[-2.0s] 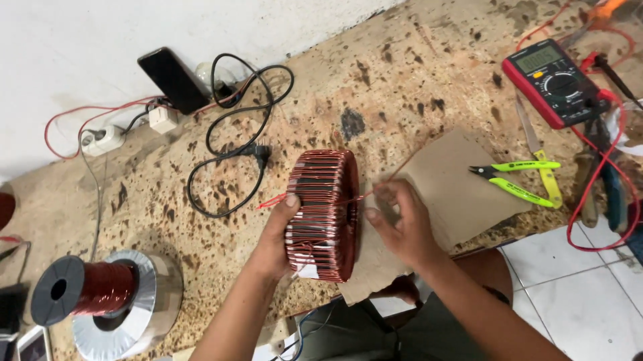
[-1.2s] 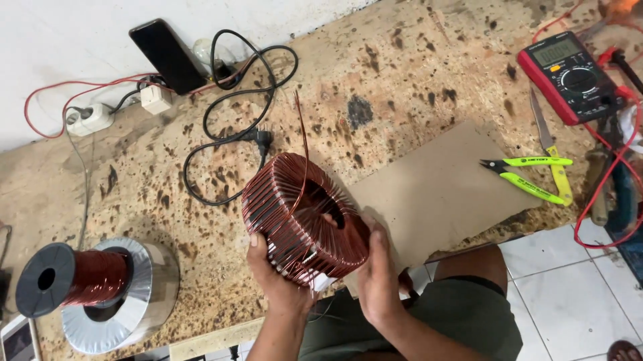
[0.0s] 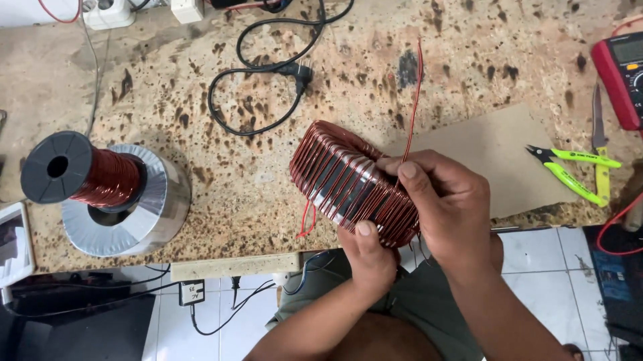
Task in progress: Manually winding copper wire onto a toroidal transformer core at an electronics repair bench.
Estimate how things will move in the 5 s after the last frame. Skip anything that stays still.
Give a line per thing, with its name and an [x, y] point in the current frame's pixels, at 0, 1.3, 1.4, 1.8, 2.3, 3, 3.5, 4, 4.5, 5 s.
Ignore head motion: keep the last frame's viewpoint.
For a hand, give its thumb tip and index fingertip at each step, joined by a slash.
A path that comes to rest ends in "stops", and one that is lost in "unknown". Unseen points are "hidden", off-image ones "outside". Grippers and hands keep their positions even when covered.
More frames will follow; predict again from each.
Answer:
copper-wound toroidal transformer: [354, 185] [374, 187] [369, 194] [376, 226] [386, 224] [393, 212] [397, 209] [409, 210] [406, 206] [406, 204]
left hand: [365, 226]/[376, 227] [400, 217]/[391, 207] [396, 235]/[380, 213] [420, 288]/[414, 254] [434, 290]/[432, 285] [445, 316]/[428, 295] [439, 272]/[430, 241] [435, 276]/[414, 222] [424, 273]/[412, 220] [426, 275]/[413, 220]
right hand: [402, 168]/[389, 163] [446, 161]/[428, 168] [435, 176]/[419, 182] [421, 249]/[412, 251] [446, 247]/[438, 249] [480, 268]/[463, 266] outside/[452, 360] outside [439, 250]/[444, 238] [469, 248]/[459, 252]

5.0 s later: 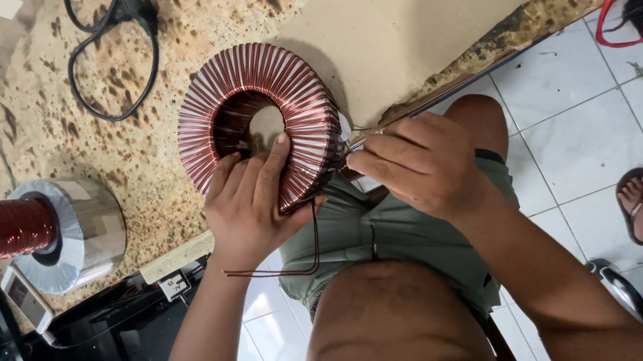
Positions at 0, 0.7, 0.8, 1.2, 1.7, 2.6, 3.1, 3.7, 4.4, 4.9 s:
copper-wound toroidal transformer: [259, 126] [255, 132] [256, 133] [255, 125] [256, 126] [256, 127] [258, 122] [258, 120] [258, 123] [246, 130]
small piece of white tape: [345, 126] [345, 126] [345, 126] [340, 138] [341, 146] [338, 150] [348, 145] [344, 146] [433, 119] [393, 143]
left hand: [326, 201]/[284, 141] [321, 204]/[283, 142] [322, 205]/[283, 143] [314, 198]/[277, 143] [312, 199]/[279, 142] [312, 198]/[279, 144] [314, 193]/[281, 141] [316, 194]/[281, 141] [314, 192]/[281, 140] [306, 203]/[278, 144]
right hand: [361, 145]/[356, 155] [381, 156]/[370, 131] [382, 146]/[378, 121] [347, 146]/[346, 130] [340, 155]/[345, 136] [343, 148]/[350, 150] [361, 159]/[355, 150] [368, 143]/[353, 148] [431, 122]/[429, 121] [400, 145]/[396, 139]

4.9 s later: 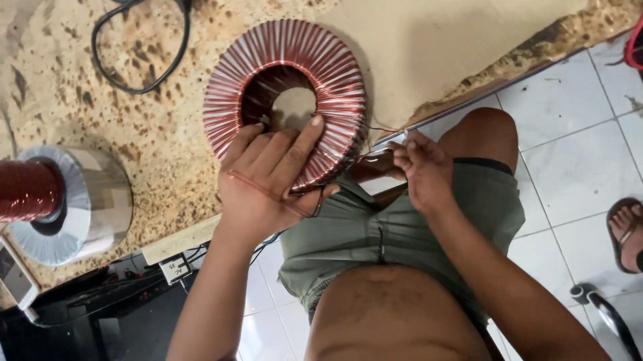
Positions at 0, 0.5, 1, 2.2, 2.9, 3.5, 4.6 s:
small piece of white tape: [410, 143] [377, 222] [283, 233] outside [324, 207] [310, 207] hidden
left hand: [338, 184]/[319, 120] [324, 197]/[303, 132] [322, 188]/[299, 137] [326, 190]/[304, 140] [329, 204]/[298, 140] [298, 215]/[292, 215] [222, 215]/[224, 216]
right hand: [415, 147]/[411, 141] [378, 224]/[374, 203] [285, 226]/[281, 220] outside [321, 203]/[315, 202] [327, 199]/[317, 187] [323, 196]/[314, 185]

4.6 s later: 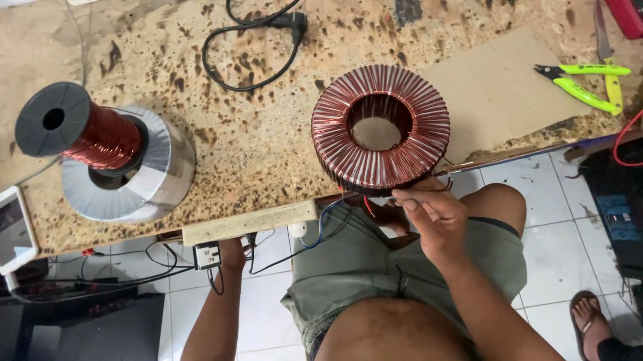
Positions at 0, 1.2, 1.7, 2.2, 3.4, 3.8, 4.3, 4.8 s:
copper-wound toroidal transformer: [380, 129] [380, 129] [380, 129] [391, 117] [385, 126] stops
left hand: [236, 229]/[236, 232] [284, 313]/[281, 329] [395, 226]/[378, 167] [420, 202]/[407, 145] stops
right hand: [405, 203]/[397, 194] [404, 204]/[414, 187] [438, 262]/[419, 265] [432, 294]/[407, 299] [445, 197]/[447, 192] [459, 162]/[459, 158] [468, 179]/[459, 168] [439, 212]/[455, 190]

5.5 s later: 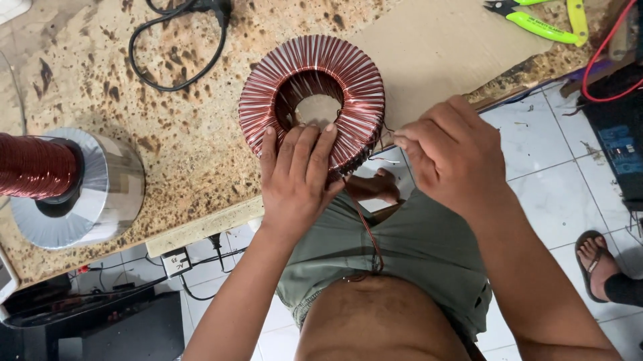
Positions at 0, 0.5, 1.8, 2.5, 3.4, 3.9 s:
copper-wound toroidal transformer: [311, 106] [312, 99] [311, 89] [314, 89] [321, 85] [325, 88]
left hand: [359, 179]/[333, 123] [349, 176]/[330, 129] [332, 144]/[328, 148] [332, 144]/[329, 147] [363, 152]/[340, 106] [360, 160]/[333, 142]
right hand: [399, 130]/[399, 134] [411, 128]/[411, 130] [391, 155]/[422, 108] [380, 118]/[382, 100] [384, 171]/[376, 161] [379, 170]/[376, 177]

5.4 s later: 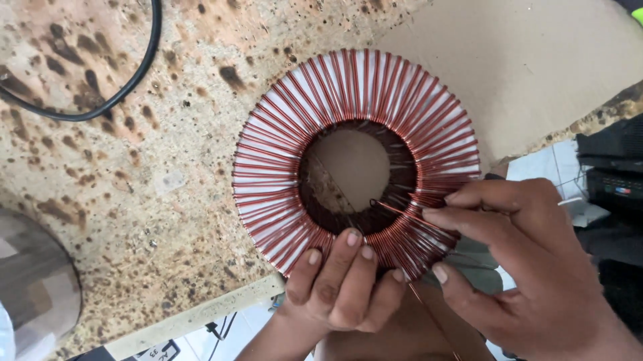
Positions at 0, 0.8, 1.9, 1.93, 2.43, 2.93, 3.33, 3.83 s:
copper-wound toroidal transformer: [357, 168] [392, 181] [416, 182] [415, 183] [394, 186] [375, 197] [376, 201] [346, 194]
left hand: [393, 280]/[396, 267] [446, 303]/[402, 226] [458, 273]/[407, 225] [458, 273]/[408, 225] [442, 280]/[406, 235] [416, 302]/[389, 250] [416, 312]/[389, 250] [364, 283]/[373, 252]
right hand: [440, 266]/[435, 208] [457, 265]/[472, 233] [465, 255]/[460, 245] [466, 255]/[462, 241] [440, 235]/[426, 215] [419, 232]/[403, 227] [411, 249]/[401, 253] [424, 309]/[444, 316]

